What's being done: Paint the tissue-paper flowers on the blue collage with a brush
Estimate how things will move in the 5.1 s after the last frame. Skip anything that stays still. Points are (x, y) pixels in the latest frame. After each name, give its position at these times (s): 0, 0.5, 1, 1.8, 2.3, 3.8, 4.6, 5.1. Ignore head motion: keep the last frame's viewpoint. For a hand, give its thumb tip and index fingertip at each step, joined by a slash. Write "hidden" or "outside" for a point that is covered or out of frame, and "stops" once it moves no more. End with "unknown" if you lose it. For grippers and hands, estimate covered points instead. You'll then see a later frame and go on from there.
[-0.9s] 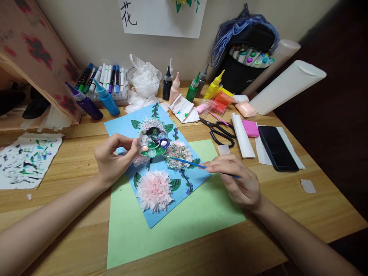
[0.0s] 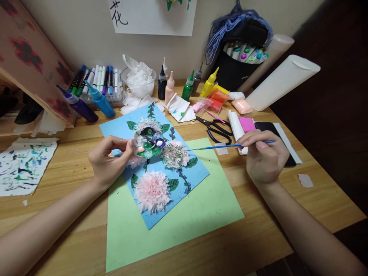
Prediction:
thin blue paintbrush: (231, 146) (228, 148) (230, 147) (195, 168) (199, 167) (211, 164) (200, 163) (223, 145)
right hand: (253, 143)/(244, 147) (251, 145)/(241, 148) (251, 145)/(241, 148) (219, 179)/(203, 176) (220, 176)/(206, 173) (232, 174)/(219, 169) (220, 169)/(207, 166) (248, 145)/(237, 145)

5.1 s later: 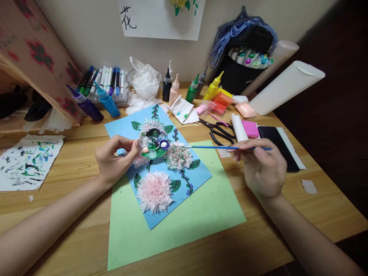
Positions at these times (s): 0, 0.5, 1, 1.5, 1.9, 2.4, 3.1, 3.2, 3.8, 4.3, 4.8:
thin blue paintbrush: (227, 147) (218, 144) (221, 144) (220, 150) (222, 148) (221, 149) (219, 148) (225, 146) (202, 165) (222, 150) (217, 148)
right hand: (252, 148)/(241, 148) (240, 143)/(231, 145) (244, 144)/(233, 146) (239, 153)/(228, 153) (242, 152)/(230, 152) (242, 151)/(229, 151) (242, 150)/(230, 150) (246, 149)/(233, 148) (223, 173)/(207, 167) (251, 157)/(235, 154) (238, 153)/(223, 150)

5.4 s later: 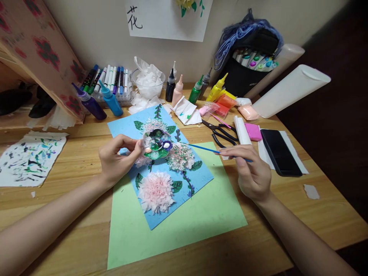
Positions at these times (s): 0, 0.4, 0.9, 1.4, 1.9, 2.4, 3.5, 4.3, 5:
small flower-shaped paint palette: (157, 144) (157, 145) (156, 145) (157, 144) (157, 144) (157, 144) (157, 144) (154, 143) (148, 135)
thin blue paintbrush: (217, 152) (219, 151) (201, 167) (218, 160) (223, 149) (218, 152) (223, 147) (214, 160) hidden
left hand: (142, 144)/(139, 147) (142, 144)/(139, 147) (142, 144)/(139, 147) (142, 144)/(138, 147) (142, 144)/(138, 147) (141, 144)/(138, 147) (142, 144)/(139, 147) (140, 143)/(138, 147) (133, 136)/(130, 141)
right hand: (236, 159)/(223, 155) (240, 158)/(227, 153) (224, 178)/(208, 171) (243, 169)/(229, 164) (245, 154)/(230, 151) (241, 154)/(226, 152) (245, 153)/(231, 150) (237, 165)/(216, 163) unknown

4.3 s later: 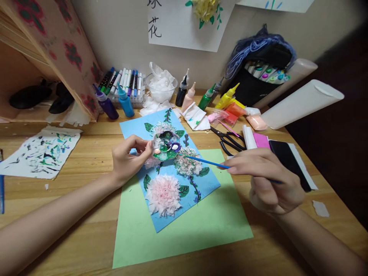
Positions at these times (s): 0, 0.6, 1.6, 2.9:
small flower-shaped paint palette: (166, 146) (160, 137) (157, 133) (160, 138)
thin blue paintbrush: (229, 168) hidden (222, 138) hidden
left hand: (152, 145)/(150, 149) (146, 137)/(143, 142) (143, 132)/(139, 138) (146, 136)/(142, 142)

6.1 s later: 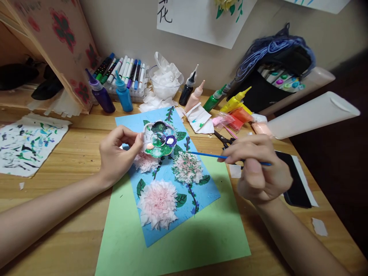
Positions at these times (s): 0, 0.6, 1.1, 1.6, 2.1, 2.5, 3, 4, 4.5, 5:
small flower-shaped paint palette: (159, 140) (159, 139) (160, 139) (160, 139) (159, 140) (155, 140) (151, 144) (154, 138) (158, 139) (159, 140)
thin blue paintbrush: (226, 157) (219, 156) (233, 159) (235, 168) (261, 156) (226, 140) (222, 136) (226, 147) hidden hidden
right hand: (240, 158)/(224, 164) (236, 156)/(222, 163) (245, 156)/(228, 164) (247, 175)/(228, 174) (297, 149)/(264, 156) (246, 133)/(233, 141) (243, 129)/(229, 137) (247, 145)/(228, 148) unknown

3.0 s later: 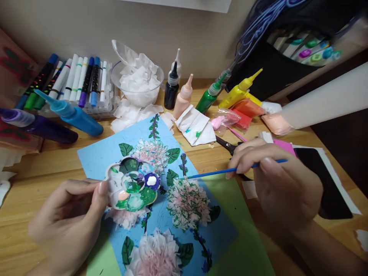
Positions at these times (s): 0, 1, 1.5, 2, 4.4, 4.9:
small flower-shaped paint palette: (132, 184) (134, 178) (137, 180) (141, 182) (135, 180) (131, 178)
thin blue paintbrush: (233, 170) (252, 225) hidden hidden hidden (289, 182)
left hand: (108, 186)/(100, 190) (110, 180)/(104, 187) (111, 182)/(106, 192) (113, 185)/(108, 192) (111, 182)/(105, 189) (109, 181)/(99, 184)
right hand: (269, 158)/(247, 175) (302, 228)/(262, 238) unknown

